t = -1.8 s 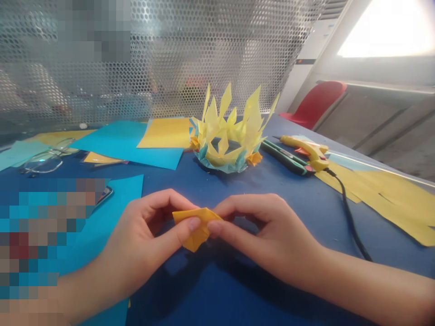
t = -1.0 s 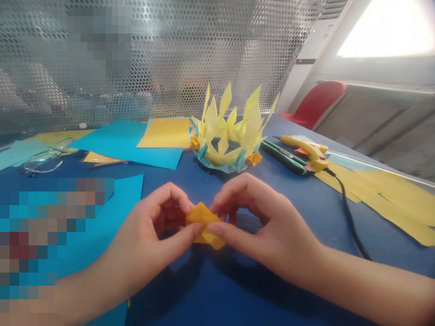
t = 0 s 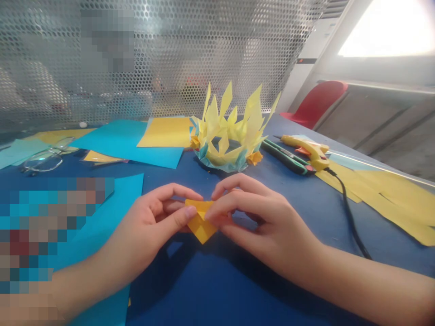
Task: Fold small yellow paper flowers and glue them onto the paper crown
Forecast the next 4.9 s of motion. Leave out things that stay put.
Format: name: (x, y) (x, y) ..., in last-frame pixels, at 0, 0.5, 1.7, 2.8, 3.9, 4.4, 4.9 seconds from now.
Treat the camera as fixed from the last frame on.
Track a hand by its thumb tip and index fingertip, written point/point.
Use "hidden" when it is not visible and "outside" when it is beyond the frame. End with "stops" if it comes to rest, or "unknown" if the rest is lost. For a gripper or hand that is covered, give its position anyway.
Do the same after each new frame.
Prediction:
small folded yellow paper flower: (202, 220) (205, 226) (209, 230) (198, 218) (205, 229) (197, 211) (196, 211)
left hand: (200, 203)/(200, 201) (207, 214)/(198, 196) (202, 228)/(209, 195) (207, 220)/(207, 208) (209, 220)/(205, 215) (204, 204)/(210, 207) (206, 206)/(212, 206)
right hand: (218, 217)/(209, 226) (210, 230)/(211, 220) (221, 221)/(217, 236) (214, 217)/(209, 223) (211, 215)/(208, 207) (215, 212)/(212, 214) (217, 216)/(209, 214)

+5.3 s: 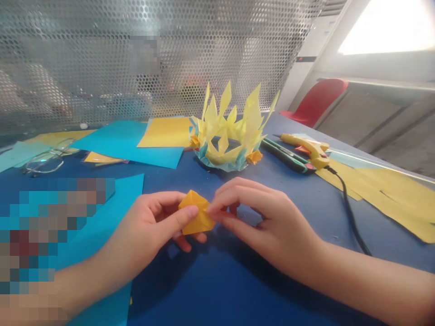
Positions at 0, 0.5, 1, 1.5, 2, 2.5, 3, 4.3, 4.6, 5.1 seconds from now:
small folded yellow paper flower: (196, 213) (194, 205) (196, 208) (197, 210) (200, 209) (204, 212) (203, 221) (206, 230) (204, 224) (203, 226)
left hand: (205, 205)/(212, 212) (205, 207)/(206, 207) (209, 219)/(206, 212) (208, 221)/(211, 216) (205, 215)/(212, 215) (209, 218)/(217, 218) (211, 225)/(209, 236) (212, 237)/(210, 243) (212, 229)/(213, 231) (207, 230)/(211, 241)
right hand: (219, 211)/(212, 219) (219, 212)/(212, 225) (219, 231)/(215, 239) (209, 214)/(211, 225) (209, 216)/(212, 222) (217, 213)/(222, 224) (216, 221)/(209, 218) (218, 230)/(204, 235) (218, 225)/(209, 231) (210, 223)/(211, 230)

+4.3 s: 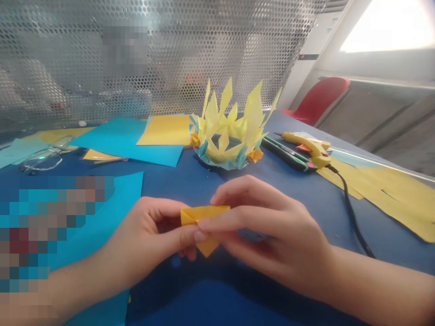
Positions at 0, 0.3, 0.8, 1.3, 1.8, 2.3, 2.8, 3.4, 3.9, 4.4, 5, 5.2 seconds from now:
small folded yellow paper flower: (205, 227) (204, 222) (203, 224) (202, 214) (203, 209) (204, 214) (204, 212) (208, 224) (201, 221) (199, 220) (191, 206) (188, 196)
left hand: (212, 235)/(210, 241) (212, 227)/(213, 228) (207, 227)/(211, 239) (200, 211)/(211, 216) (201, 200)/(194, 204) (210, 232)/(217, 203) (214, 201)/(206, 187) (202, 227)/(192, 241) (199, 221)/(184, 220) (211, 227)/(204, 229) (206, 213)/(200, 209) (199, 198)/(201, 208)
right hand: (218, 228)/(204, 232) (218, 223)/(209, 229) (210, 221)/(211, 228) (212, 219)/(204, 217) (206, 232)/(201, 216) (213, 215)/(206, 216) (214, 216)/(216, 199) (213, 230)/(222, 224) (215, 223)/(207, 230) (212, 220)/(222, 211) (205, 223)/(214, 208) (205, 232)/(209, 218)

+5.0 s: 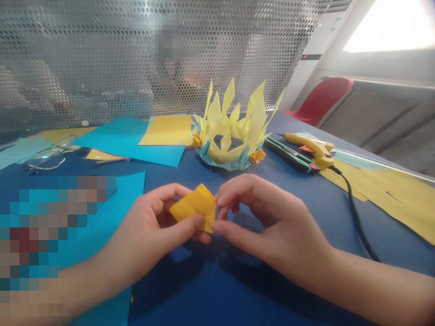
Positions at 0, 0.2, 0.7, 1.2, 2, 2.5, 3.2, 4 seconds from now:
small folded yellow paper flower: (196, 207) (194, 197) (208, 229) (209, 232) (203, 224) (208, 225) (202, 217) (202, 220)
left hand: (211, 215)/(205, 210) (205, 200)/(206, 209) (208, 212)/(200, 210) (199, 228)/(203, 239) (206, 223)/(203, 221) (218, 223)/(203, 226) (210, 218)/(205, 209) (212, 219)/(215, 230)
right hand: (211, 224)/(220, 209) (210, 233)/(215, 220) (219, 227)/(218, 233) (216, 230)/(217, 235) (204, 219)/(205, 206) (219, 221)/(208, 191) (222, 207)/(225, 203) (215, 218)/(220, 214)

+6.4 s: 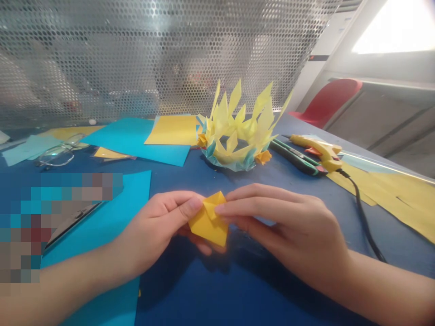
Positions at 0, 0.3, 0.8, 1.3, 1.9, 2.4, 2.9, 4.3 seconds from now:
small folded yellow paper flower: (211, 218) (210, 215) (206, 223) (204, 226) (209, 218) (211, 222) (215, 221) (212, 218)
left hand: (212, 194)/(226, 219) (212, 197)/(225, 215) (214, 222)/(219, 228) (215, 228)/(213, 237) (223, 217)/(226, 215) (222, 216)/(217, 231) (212, 209)/(203, 227) (219, 217)/(216, 216)
right hand: (231, 211)/(218, 218) (228, 209)/(221, 210) (220, 217)/(218, 220) (224, 223)/(221, 228) (231, 215)/(219, 226) (212, 226)/(227, 217) (218, 214)/(231, 223) (224, 231)/(222, 240)

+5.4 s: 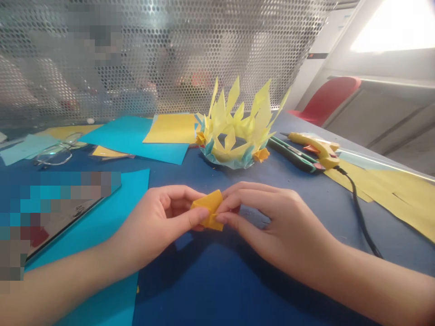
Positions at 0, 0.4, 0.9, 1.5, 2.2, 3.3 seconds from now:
small folded yellow paper flower: (210, 210) (211, 213) (214, 218) (201, 214) (199, 217) (202, 211)
left hand: (216, 209)/(215, 205) (222, 233)/(202, 222) (227, 223)/(225, 217) (215, 208)/(202, 220) (212, 200)/(204, 217) (221, 224)/(208, 222)
right hand: (224, 211)/(221, 222) (221, 222)/(223, 228) (225, 212)/(233, 215) (216, 223)/(211, 228) (217, 222)/(211, 226) (215, 214)/(216, 218)

